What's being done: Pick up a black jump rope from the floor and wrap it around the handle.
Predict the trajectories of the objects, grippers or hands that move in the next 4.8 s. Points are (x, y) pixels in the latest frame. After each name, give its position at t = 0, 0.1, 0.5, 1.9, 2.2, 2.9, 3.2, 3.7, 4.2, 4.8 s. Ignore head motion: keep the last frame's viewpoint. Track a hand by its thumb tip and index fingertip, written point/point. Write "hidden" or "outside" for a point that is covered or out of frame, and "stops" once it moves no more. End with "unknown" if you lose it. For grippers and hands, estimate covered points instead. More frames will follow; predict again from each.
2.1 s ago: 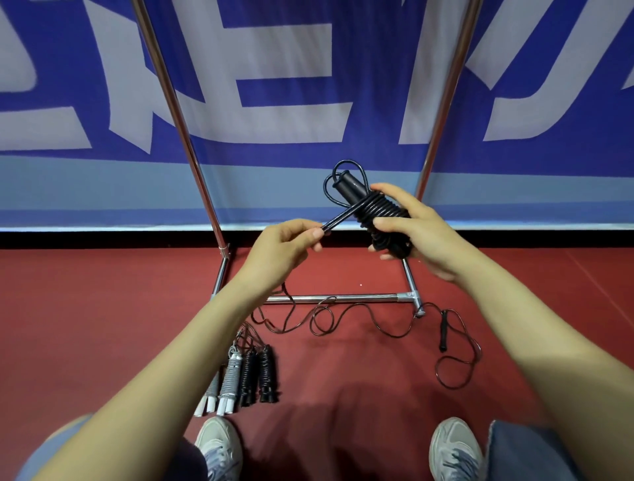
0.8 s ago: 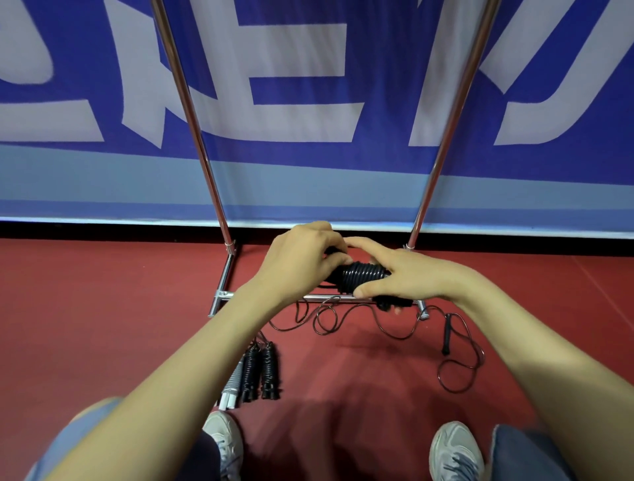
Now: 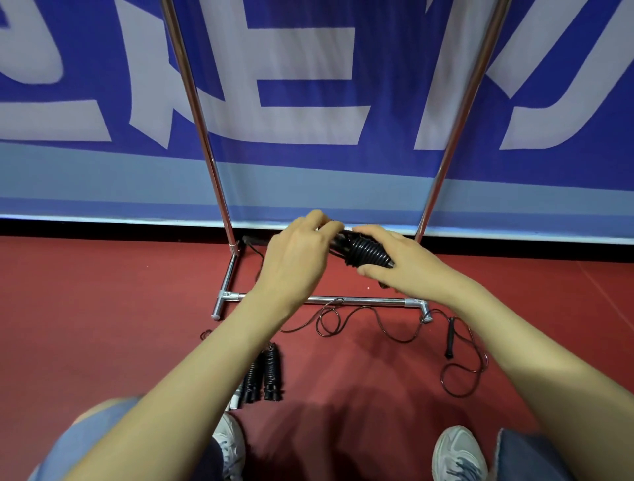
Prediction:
black jump rope with thick handles: (363, 251) (364, 250) (382, 233) (362, 310) (366, 275) (364, 260) (364, 270) (378, 244) (371, 253) (369, 249)
left hand: (325, 238)/(335, 231) (330, 236)/(340, 227) (352, 251)/(360, 253) (341, 276)/(343, 277) (350, 252)/(350, 246) (337, 229)/(337, 228) (327, 240)/(328, 241) (333, 240)/(340, 245) (340, 245)/(356, 270) (338, 242)/(345, 259)
right hand: (357, 269)/(350, 227) (358, 264)/(351, 224) (376, 244)/(374, 204) unknown

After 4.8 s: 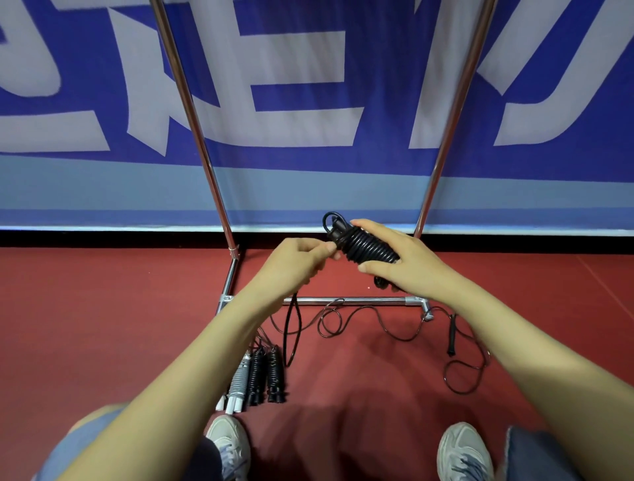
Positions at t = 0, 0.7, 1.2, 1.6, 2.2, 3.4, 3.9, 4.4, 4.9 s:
black jump rope with thick handles: (365, 248) (372, 300) (363, 278) (369, 251) (365, 235) (334, 238) (331, 264) stops
left hand: (334, 242)/(341, 259) (330, 294)/(325, 289) (337, 247)/(345, 246) (341, 245)/(350, 230) (334, 244)/(333, 242) (330, 207)/(335, 208) (335, 229)/(340, 231) (336, 233)/(341, 229) (336, 228)/(325, 213)
right hand: (357, 265)/(350, 217) (381, 317)/(341, 279) (357, 293)/(360, 255) (365, 259)/(353, 218) (362, 244)/(353, 204) (345, 230)/(349, 184) (369, 228)/(360, 226) (357, 234)/(346, 228) (377, 211)/(368, 202)

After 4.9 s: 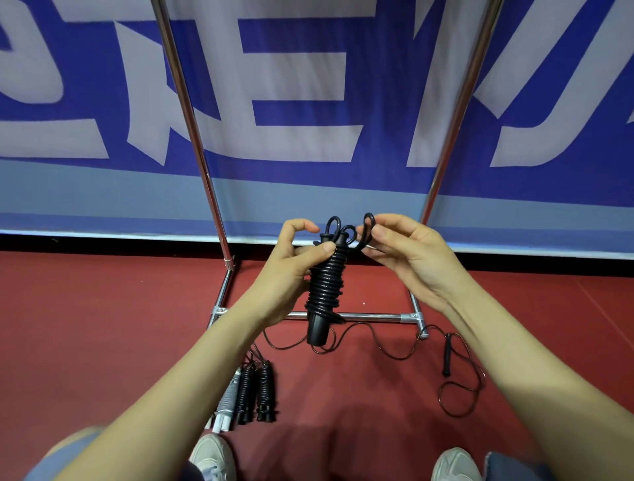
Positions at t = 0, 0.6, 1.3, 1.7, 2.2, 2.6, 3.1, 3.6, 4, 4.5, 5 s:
black jump rope with thick handles: (326, 285) (330, 288) (333, 295) (331, 293) (334, 291) (333, 289) (327, 289) (333, 294) (327, 298) (329, 294) (331, 299)
left hand: (331, 247)/(321, 231) (339, 250)/(347, 236) (344, 255)/(355, 244) (337, 252)/(343, 244) (340, 253)/(343, 241) (340, 249)/(344, 237) (337, 253)/(341, 240) (348, 260)/(358, 244) (342, 263)/(349, 253) (340, 254)/(343, 254) (350, 263)/(352, 260)
right hand: (373, 232)/(364, 221) (373, 245)/(372, 232) (373, 251)/(367, 240) (359, 251)/(350, 243) (353, 238)/(352, 241) (358, 237)/(359, 226) (353, 247)/(345, 230) (361, 246)/(364, 245) (353, 247)/(350, 247) (369, 228)/(371, 232) (375, 234)/(377, 233)

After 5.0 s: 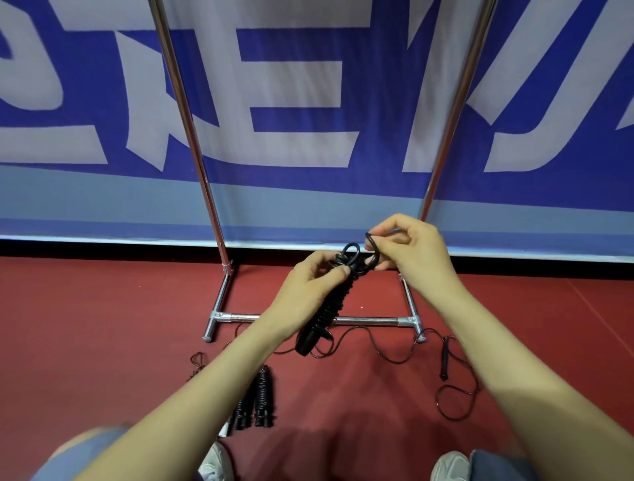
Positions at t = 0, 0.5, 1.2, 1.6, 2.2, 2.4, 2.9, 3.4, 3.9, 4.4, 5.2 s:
black jump rope with thick handles: (328, 303) (330, 296) (328, 289) (329, 288) (324, 303) (326, 309) (341, 294) (350, 323) (342, 336) (347, 345) (286, 378)
left hand: (346, 267)/(349, 264) (346, 256)/(345, 251) (344, 260)/(349, 252) (348, 259)/(347, 254) (342, 267)/(347, 253) (343, 273)/(348, 272) (352, 274)/(350, 268) (362, 281)/(366, 279) (358, 303)/(360, 294) (369, 320)/(364, 300) (300, 351)/(281, 351)
right hand: (370, 238)/(373, 238) (359, 251)/(356, 238) (351, 255)/(344, 240) (347, 249)/(352, 230) (355, 236)/(355, 237) (353, 236)/(354, 236) (368, 225)/(370, 224) (363, 235)/(363, 237) (360, 249)/(361, 244) (375, 257)/(386, 247) (310, 341)/(305, 338)

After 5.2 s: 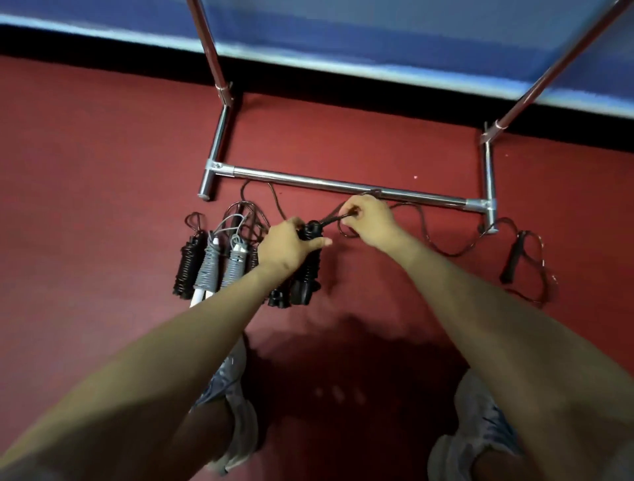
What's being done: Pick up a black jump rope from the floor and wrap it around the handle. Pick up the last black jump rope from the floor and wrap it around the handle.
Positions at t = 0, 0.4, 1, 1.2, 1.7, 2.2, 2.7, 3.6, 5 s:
black jump rope with thick handles: (309, 266) (306, 272) (309, 285) (306, 269) stops
black jump rope with slim handles: (423, 224) (423, 224) (423, 224) (423, 224) (423, 224) (396, 214) (359, 159) (381, 152) (349, 212)
left hand: (333, 238)/(305, 231) (316, 253)/(289, 235) (329, 249)/(316, 229) (352, 238)/(341, 219) (313, 222)/(306, 208) (339, 214)/(335, 210) (334, 170)/(328, 161) (281, 177)/(281, 166) (313, 210)/(330, 200)
right hand: (346, 223)/(340, 218) (326, 237)/(322, 234) (362, 244)/(357, 224) (407, 243)/(408, 222) (371, 233)/(360, 191) (356, 205)/(353, 205) (349, 205)/(367, 160) (330, 182)/(328, 182) (337, 155)/(336, 178)

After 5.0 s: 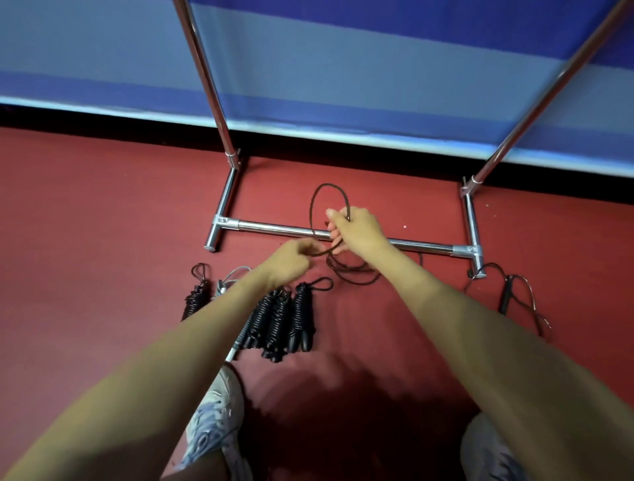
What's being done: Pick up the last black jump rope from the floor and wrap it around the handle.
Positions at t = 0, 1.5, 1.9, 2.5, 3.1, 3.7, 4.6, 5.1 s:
black jump rope with slim handles: (345, 260) (403, 270) (414, 277) (437, 276) (428, 261) (400, 228) (423, 241) (423, 234)
left hand: (309, 260)/(324, 250) (418, 296)/(414, 298) (437, 322)/(438, 316) (435, 288)/(435, 285) (425, 167)/(422, 150) (427, 196)/(399, 151) (465, 197)/(477, 205) (473, 225)/(454, 195)
right hand: (328, 211)/(328, 231) (473, 300)/(480, 297) (498, 317)/(508, 304) (473, 293)/(473, 287) (504, 199)/(509, 164) (504, 150)/(467, 190) (457, 175)/(452, 191) (502, 165)/(534, 173)

